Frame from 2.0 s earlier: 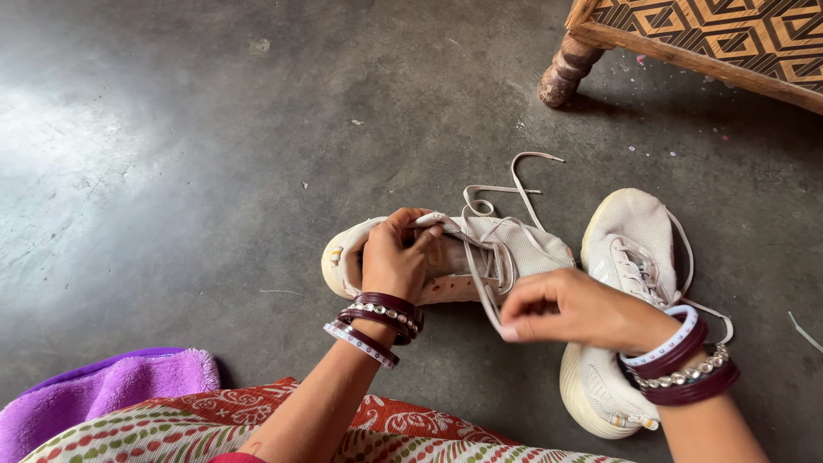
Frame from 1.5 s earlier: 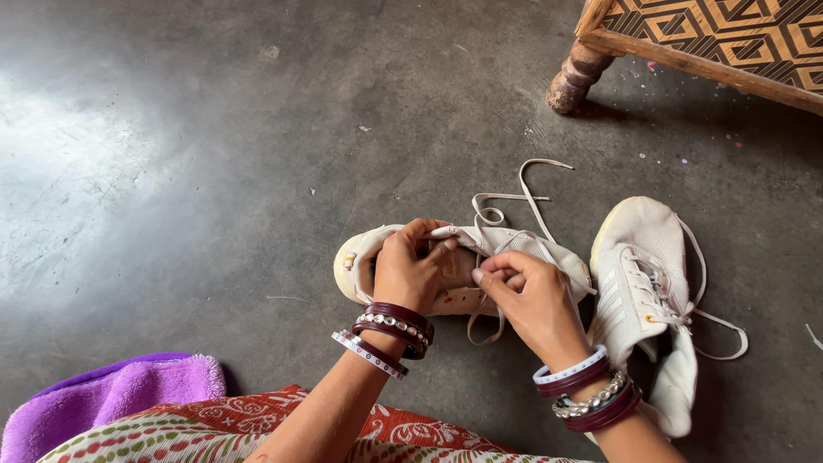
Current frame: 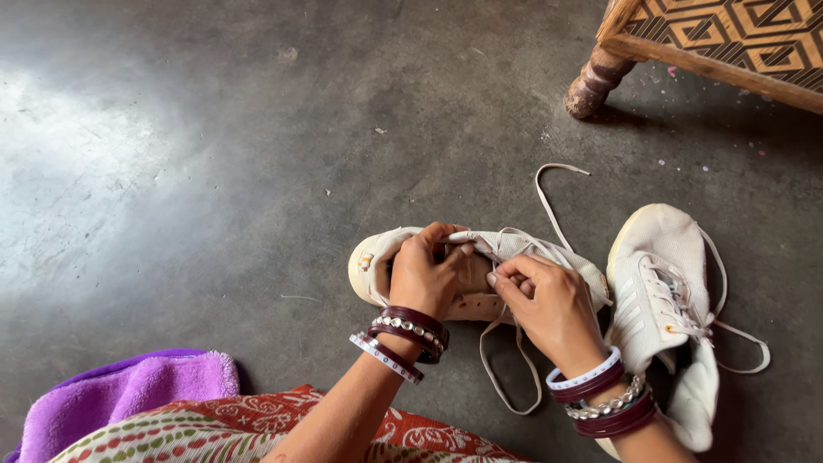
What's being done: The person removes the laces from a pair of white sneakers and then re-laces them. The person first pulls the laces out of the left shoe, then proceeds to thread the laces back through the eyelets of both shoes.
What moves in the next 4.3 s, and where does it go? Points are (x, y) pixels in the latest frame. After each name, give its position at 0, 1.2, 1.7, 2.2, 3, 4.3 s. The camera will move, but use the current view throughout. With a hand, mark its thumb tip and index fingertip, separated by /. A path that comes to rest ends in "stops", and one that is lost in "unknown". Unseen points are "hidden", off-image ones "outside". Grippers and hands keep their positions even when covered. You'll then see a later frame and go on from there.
white shoelace: (504, 277) (511, 293) (514, 300) (514, 298) (517, 293) (552, 277)
right hand: (492, 281)/(501, 281) (502, 293)/(520, 299) (512, 298)/(519, 304) (514, 295)/(530, 312) (518, 291)/(527, 295) (600, 248)/(600, 240)

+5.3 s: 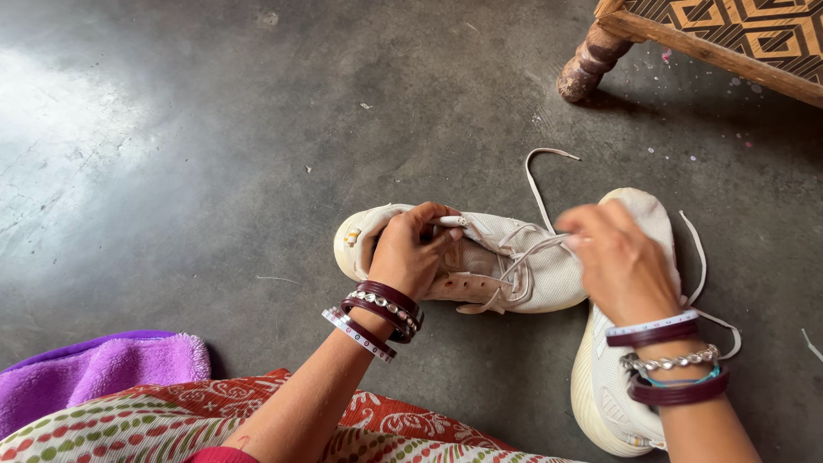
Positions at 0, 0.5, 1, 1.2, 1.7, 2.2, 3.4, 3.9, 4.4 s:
white shoelace: (538, 247) (519, 254) (517, 263) (519, 260) (560, 240) (548, 235) (554, 219) (545, 226) (553, 237)
right hand: (574, 240)/(568, 227) (521, 267)/(522, 263) (520, 277)/(506, 262) (516, 272)/(511, 266) (604, 231)/(602, 221) (512, 284)/(493, 268) (521, 257)/(528, 252) (496, 282)/(496, 279) (486, 272)/(497, 277)

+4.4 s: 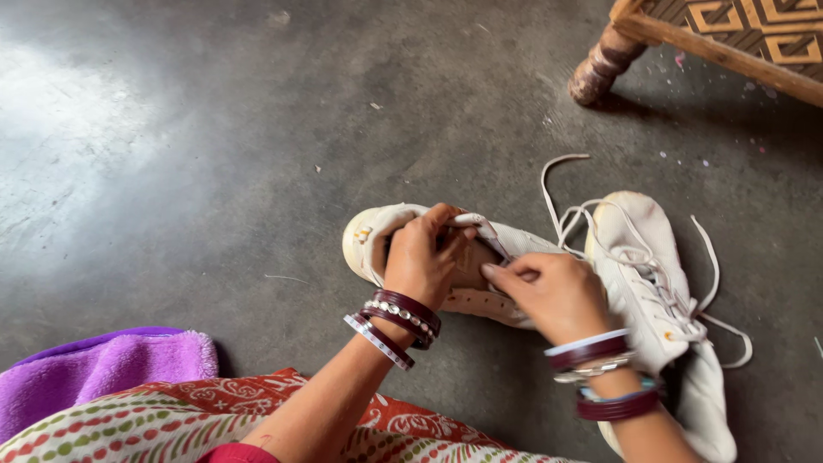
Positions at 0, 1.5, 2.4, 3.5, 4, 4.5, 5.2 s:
white shoelace: (563, 240) (527, 263) (516, 266) (504, 273) (485, 301) (500, 297) (520, 293)
right hand: (495, 274)/(506, 280) (467, 356)/(464, 348) (464, 297)/(464, 302) (507, 305)/(504, 321) (469, 290)/(469, 307) (530, 296)/(540, 307) (548, 262)/(545, 270)

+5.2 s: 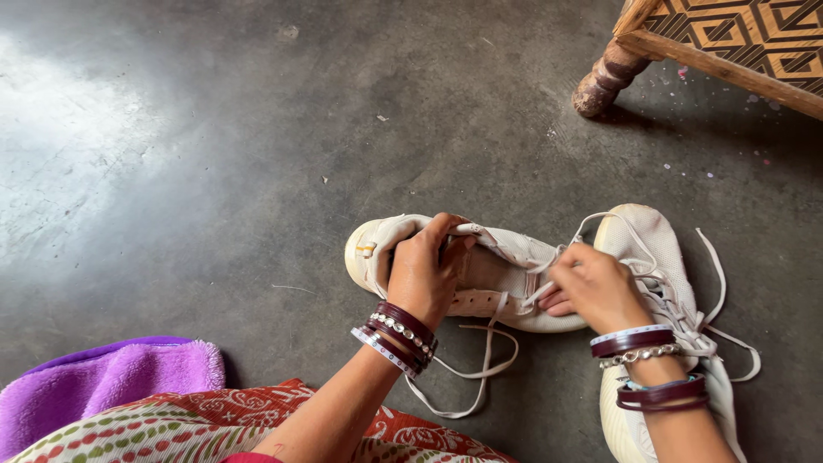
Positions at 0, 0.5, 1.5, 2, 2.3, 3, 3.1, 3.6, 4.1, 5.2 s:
white sneaker: (472, 271) (473, 264) (470, 255) (459, 252) (457, 249) (455, 252) (454, 252) (456, 256) (451, 255) (459, 253)
white shoelace: (530, 298) (538, 282) (528, 287) (512, 263) (521, 268) (516, 283) (521, 279) (543, 268) (538, 265) (532, 279)
left hand: (471, 238)/(464, 225) (468, 236)/(464, 224) (459, 225)/(455, 207) (487, 235)/(447, 215) (473, 241)/(443, 220) (472, 248)/(445, 224) (470, 250)/(445, 225) stops
right hand: (557, 268)/(555, 276) (550, 283)/(543, 282) (531, 289)/(534, 269) (515, 293)/(519, 281) (551, 258)/(553, 259) (516, 296)/(524, 285) (521, 294)/(536, 288) (583, 276)/(594, 256) (554, 273)/(560, 266) (544, 337)/(547, 332)

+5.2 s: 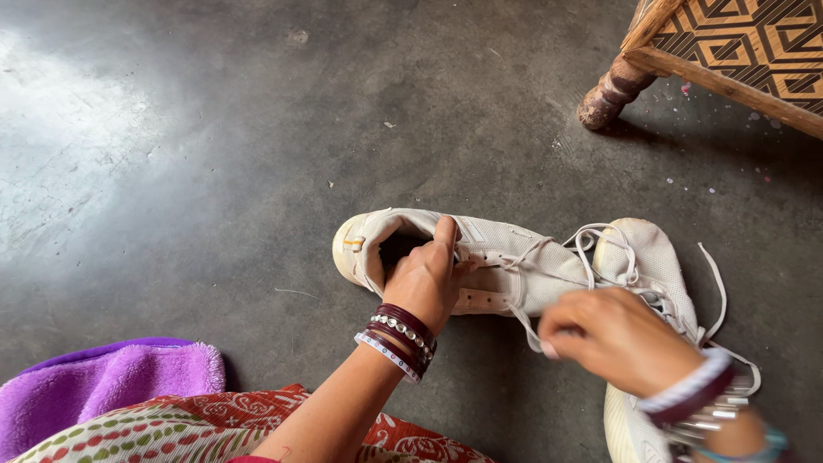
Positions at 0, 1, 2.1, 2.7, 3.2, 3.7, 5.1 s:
white shoelace: (534, 289) (533, 288) (573, 300) (623, 312) (508, 313) (511, 301) (549, 289)
right hand: (544, 346)/(547, 342) (528, 281)/(536, 278) (628, 294)/(616, 294) (691, 278)/(684, 266) (519, 314)/(510, 307) (543, 258)/(545, 261) (624, 245)/(625, 239)

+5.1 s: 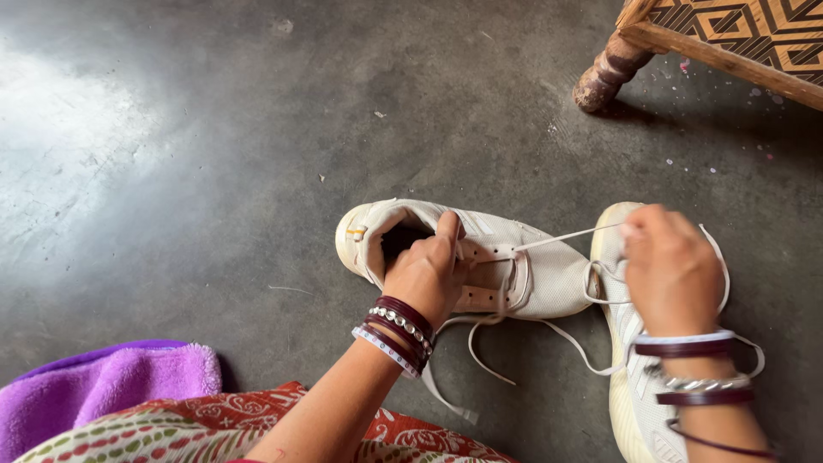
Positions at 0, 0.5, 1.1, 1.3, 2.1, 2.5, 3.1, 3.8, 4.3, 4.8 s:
white sneaker: (464, 258) (464, 260) (463, 259) (462, 258) (462, 259) (466, 263) (462, 263) (430, 239) (408, 219) (411, 212)
white shoelace: (547, 273) (515, 285) (528, 287) (521, 284) (549, 270) (583, 268) (580, 249) (597, 283) (540, 295) (549, 262)
left hand: (465, 263)/(453, 230) (467, 263)/(452, 230) (462, 266)/(456, 233) (460, 265)/(454, 234) (463, 264)/(457, 235) (464, 268)/(459, 237) (463, 270)/(459, 238) (437, 226)/(427, 200) (416, 201)/(390, 178) (385, 190)/(388, 159)
right hand: (620, 226)/(622, 220) (518, 268)/(511, 249) (565, 250)/(545, 222) (521, 262)/(515, 251) (521, 265)/(517, 252) (605, 238)/(608, 235) (533, 259)/(528, 255) (616, 266)/(624, 249) (534, 321)/(541, 316) (560, 283)/(565, 266)

